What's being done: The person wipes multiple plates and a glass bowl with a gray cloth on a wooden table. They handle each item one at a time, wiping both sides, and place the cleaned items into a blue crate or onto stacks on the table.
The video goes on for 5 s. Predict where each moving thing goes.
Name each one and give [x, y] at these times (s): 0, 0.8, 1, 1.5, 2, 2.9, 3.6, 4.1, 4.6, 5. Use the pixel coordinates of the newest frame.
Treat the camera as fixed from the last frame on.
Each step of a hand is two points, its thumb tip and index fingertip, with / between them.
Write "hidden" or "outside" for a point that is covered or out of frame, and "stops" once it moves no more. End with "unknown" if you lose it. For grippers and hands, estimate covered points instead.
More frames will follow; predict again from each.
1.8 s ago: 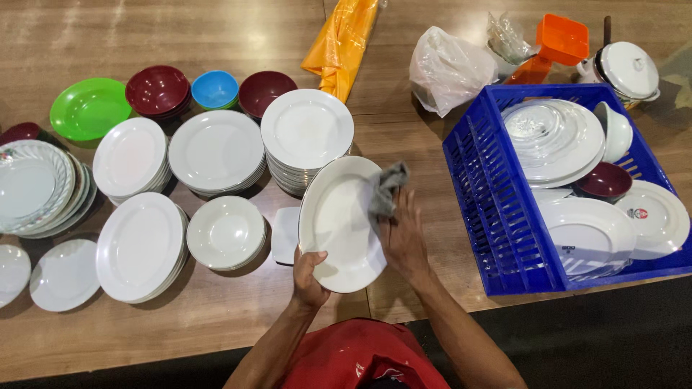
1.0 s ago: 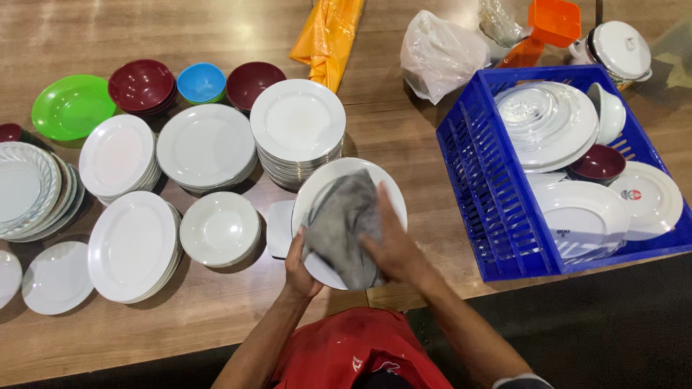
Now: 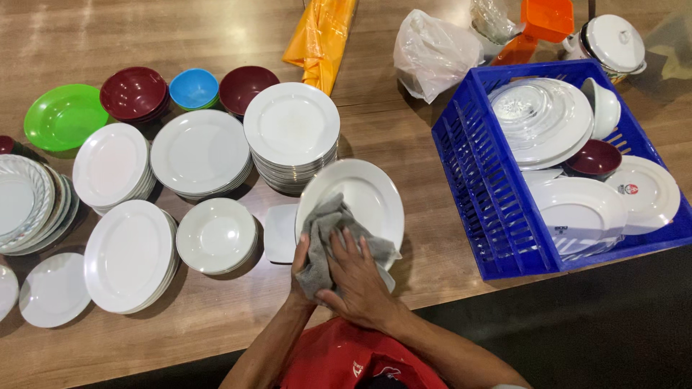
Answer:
white round plate: [350, 219] [352, 232] [348, 233] [352, 199] [354, 156] [356, 220] [357, 224] [356, 250] [340, 262] [334, 274]
gray cloth: [333, 243] [345, 203] [377, 172] [387, 250] [388, 210] [351, 236] [346, 230] [358, 205] [362, 248] [376, 255]
left hand: [300, 238]/[329, 224] [316, 248]/[334, 236] [321, 262]/[326, 235] [300, 211]/[325, 196] [368, 247]/[371, 239] [328, 226]/[353, 223] [326, 235]/[347, 230] [346, 250]/[356, 247] [347, 255]/[345, 267] [353, 251]/[352, 262]
right hand: [321, 291]/[327, 241] [329, 237]/[331, 201] [382, 193]/[389, 180] [377, 225]/[370, 216] [379, 192]/[388, 188] [342, 263]/[343, 216] [387, 213]/[397, 178] [367, 202]/[360, 185] [356, 255]/[371, 236] [362, 271]/[361, 247]

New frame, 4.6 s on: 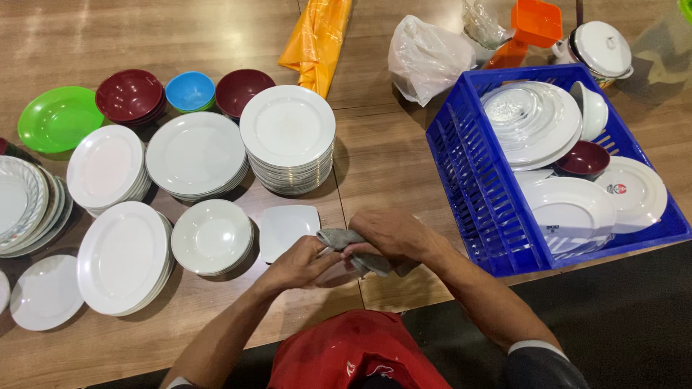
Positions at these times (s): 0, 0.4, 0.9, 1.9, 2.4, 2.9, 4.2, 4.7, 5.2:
white round plate: [333, 263] [327, 274] [332, 229] [344, 260] [329, 206] [349, 236] [336, 223] [345, 227] [334, 220]
gray cloth: [355, 249] [368, 255] [382, 218] [373, 224] [366, 239] [390, 217] [342, 238] [312, 215] [329, 232]
left hand: [340, 256]/[338, 268] [346, 251]/[345, 262] [294, 207]/[313, 215] [334, 225]/[341, 238] [281, 214]/[298, 208] [311, 217]/[326, 217] [298, 228]/[322, 214] [307, 245]/[326, 228] [300, 242]/[320, 223]
right hand: [348, 255]/[364, 236] [355, 270]/[354, 248] [384, 186]/[370, 193] [356, 216]/[355, 208] [382, 201]/[362, 218] [379, 192]/[380, 197] [349, 231]/[358, 198] [316, 253]/[319, 212] [331, 274]/[332, 236]

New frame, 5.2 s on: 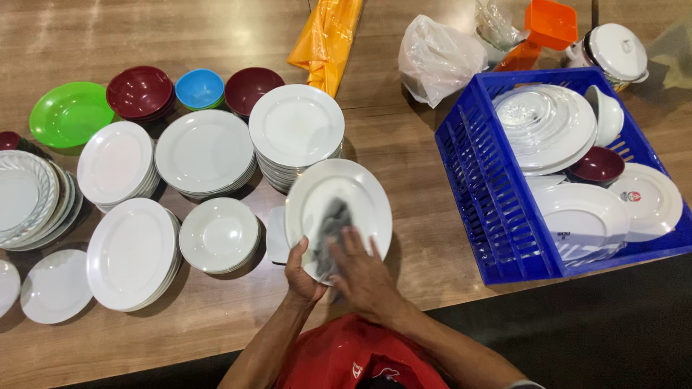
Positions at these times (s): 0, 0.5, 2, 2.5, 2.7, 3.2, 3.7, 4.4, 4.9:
white round plate: [338, 220] [343, 235] [252, 256] [273, 212] [292, 195] [302, 161] [291, 141] [301, 125] [301, 125]
gray cloth: [333, 232] [370, 199] [267, 216] [311, 286] [304, 267] [307, 226] [318, 215] [373, 215] [606, 200]
left hand: [304, 242]/[325, 224] [321, 267]/[334, 243] [226, 292]/[244, 261] [216, 215]/[249, 205] [242, 192]/[267, 191] [265, 213]/[256, 190] [297, 212]/[295, 186] [394, 234]/[389, 203] [532, 186]/[539, 166]
right hand: [334, 274]/[336, 237] [360, 230]/[369, 199] [261, 216]/[264, 181] [316, 238]/[321, 232] [318, 225]/[309, 223] [320, 189]/[311, 198] [314, 175]/[306, 183] [396, 219]/[385, 208] [620, 206]/[618, 190]

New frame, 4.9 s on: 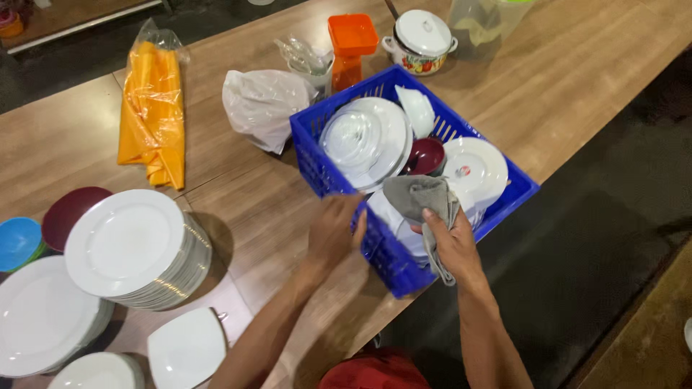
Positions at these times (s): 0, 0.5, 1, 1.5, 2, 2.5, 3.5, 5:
gray cloth: [419, 205] [414, 212] [419, 216] [430, 207] [313, 242] [165, 331] outside outside
shallow clear glass bowl: [353, 140] [353, 140] [357, 135] [351, 106] [316, 227] [193, 350] outside outside
left hand: [363, 213]/[359, 195] [373, 168]/[361, 131] [366, 148]/[353, 127] [352, 141]/[341, 118] [269, 263]/[291, 238] outside/[168, 366] outside outside
right hand: [428, 209]/[428, 190] [421, 215]/[415, 203] [425, 221]/[417, 209] [439, 212]/[432, 197] [339, 283]/[325, 233] [190, 363]/[167, 330] outside outside

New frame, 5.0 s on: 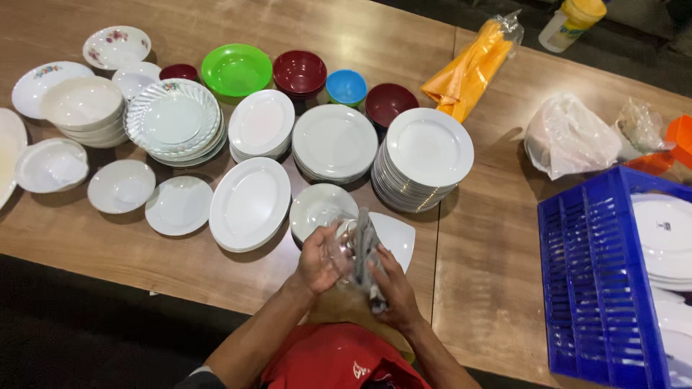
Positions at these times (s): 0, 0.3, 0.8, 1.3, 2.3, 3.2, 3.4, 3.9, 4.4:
gray cloth: [368, 254] [355, 230] [360, 231] [376, 230] [365, 232] [380, 240] [353, 241] [365, 224] [377, 216]
shallow clear glass bowl: [350, 253] [358, 239] [359, 237] [358, 240] [341, 240] [336, 237] [339, 236] [341, 247] [352, 252]
left hand: [329, 226]/[353, 221] [339, 249]/[363, 235] [340, 251]/[362, 224] [340, 251]/[354, 219] [320, 235]/[338, 210] [299, 215]/[328, 195] [303, 212]/[330, 195] [315, 236]/[333, 211] [323, 241]/[344, 219]
right hand: [361, 297]/[369, 264] [358, 275]/[353, 240] [351, 276]/[355, 241] [367, 258]/[372, 230] [353, 272]/[353, 253] [371, 265]/[378, 243] [337, 292]/[343, 260] [369, 233]/[374, 202] [374, 240]/[384, 213]

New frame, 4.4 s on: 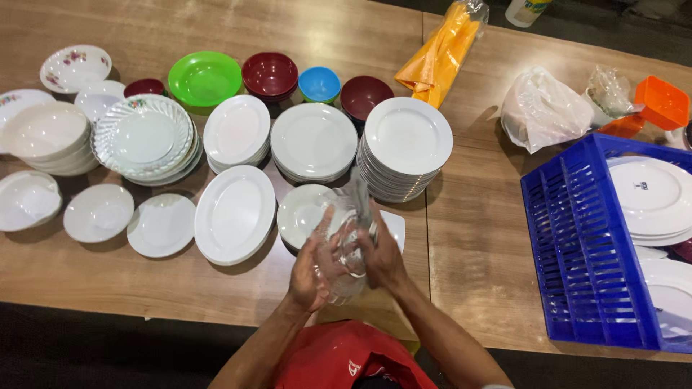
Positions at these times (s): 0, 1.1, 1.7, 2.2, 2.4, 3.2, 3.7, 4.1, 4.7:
gray cloth: [362, 205] [382, 239] [432, 238] [363, 239] [335, 258] [216, 218] [193, 231] [257, 162] [235, 224]
shallow clear glass bowl: [341, 244] [357, 250] [384, 259] [349, 251] [345, 240] [254, 241] [223, 218] [231, 227] [206, 246]
left hand: [310, 236]/[329, 212] [333, 240]/[321, 213] [354, 257]/[365, 249] [322, 256]/[339, 246] [301, 247]/[328, 242] [198, 231]/[232, 222] [168, 218]/[207, 212] [195, 227]/[220, 217] [203, 226]/[213, 220]
right hand: [362, 229]/[369, 201] [373, 289]/[393, 249] [422, 214]/[420, 206] [377, 283]/[366, 245] [347, 298]/[333, 263] [220, 254]/[206, 220] [195, 269]/[186, 240] [257, 174]/[265, 156] [234, 224]/[246, 196]

